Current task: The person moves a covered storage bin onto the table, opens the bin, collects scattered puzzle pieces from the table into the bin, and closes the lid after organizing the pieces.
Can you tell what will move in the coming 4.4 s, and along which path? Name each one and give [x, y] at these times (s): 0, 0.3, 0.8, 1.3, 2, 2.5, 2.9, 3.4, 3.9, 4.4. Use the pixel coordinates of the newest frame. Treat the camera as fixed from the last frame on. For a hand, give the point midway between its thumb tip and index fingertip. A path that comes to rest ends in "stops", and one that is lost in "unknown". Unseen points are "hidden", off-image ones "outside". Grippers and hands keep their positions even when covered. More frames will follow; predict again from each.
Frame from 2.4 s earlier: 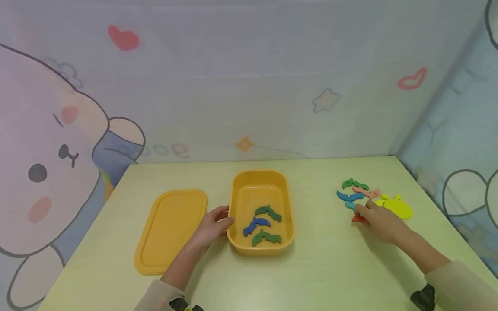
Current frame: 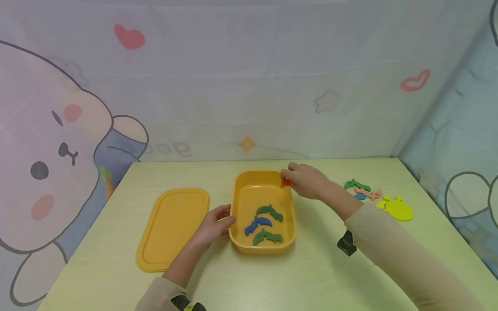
red-orange puzzle piece: [286, 183] [275, 184] [260, 189] [251, 196] [247, 197] [250, 196] [252, 204] stops
right hand: [282, 182] [271, 184] [258, 189] [248, 195] [245, 195] [248, 194] [246, 191] [245, 194] [251, 195] [267, 193]

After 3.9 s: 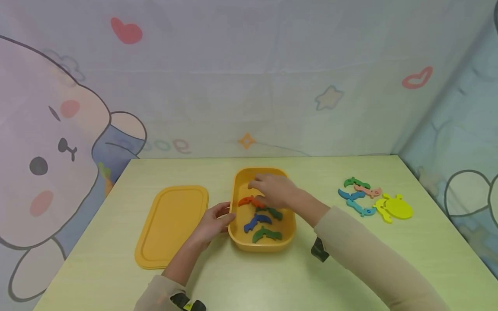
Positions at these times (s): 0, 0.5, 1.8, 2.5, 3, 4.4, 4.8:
right hand: [250, 193] [267, 191] [324, 191] [343, 197] [345, 203] stops

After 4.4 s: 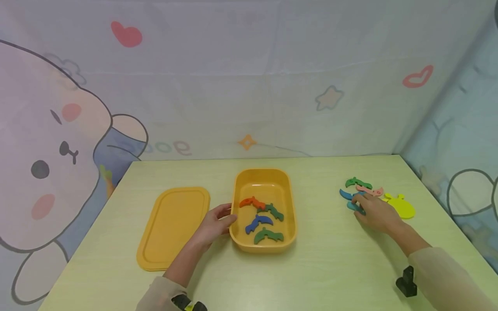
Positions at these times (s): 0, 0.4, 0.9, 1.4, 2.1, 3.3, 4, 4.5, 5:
light turquoise puzzle piece: [356, 207] [355, 207] [353, 206] [351, 198] [337, 183] [304, 173] [284, 175] [276, 179] [265, 183]
right hand: [346, 205] [346, 205] [344, 203] [343, 196] [330, 183] [299, 174] [280, 175] [271, 179] [262, 182]

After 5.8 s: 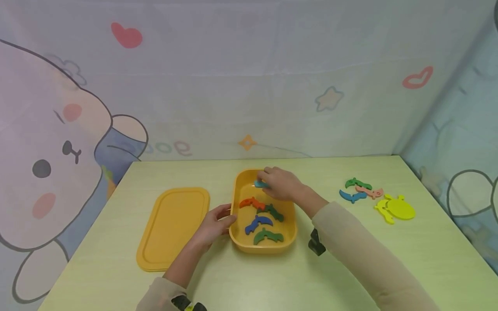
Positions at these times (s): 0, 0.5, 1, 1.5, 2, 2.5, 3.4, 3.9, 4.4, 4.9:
light turquoise puzzle piece: [261, 185] [269, 197] stops
right hand: [258, 184] [258, 184] [264, 185] [279, 180] [296, 176] [314, 176] [330, 184] [335, 191] [337, 194] [338, 197]

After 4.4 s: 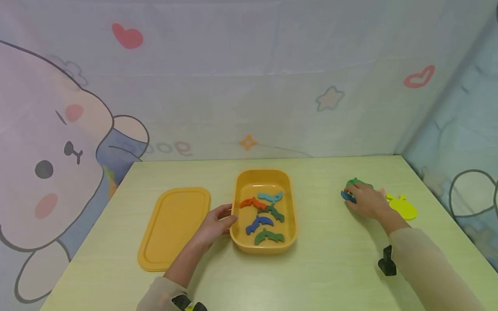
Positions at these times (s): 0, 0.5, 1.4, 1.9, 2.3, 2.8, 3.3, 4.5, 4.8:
medium blue puzzle piece: [349, 197] [349, 199] [348, 198] [344, 193] [339, 188] [330, 180] [319, 178] [292, 187] [285, 194]
right hand: [338, 194] [339, 197] [338, 197] [335, 193] [330, 187] [322, 181] [312, 179] [286, 187] [280, 193]

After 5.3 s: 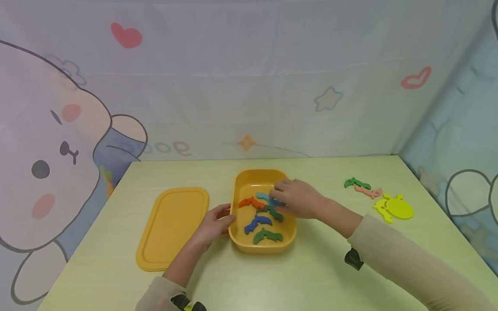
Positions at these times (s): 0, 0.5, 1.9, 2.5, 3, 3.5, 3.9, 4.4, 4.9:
medium blue puzzle piece: [276, 204] [271, 210] [271, 228] stops
right hand: [271, 203] [267, 209] [261, 215] [277, 209] [295, 199] [315, 191] [335, 187] [352, 188] [362, 198]

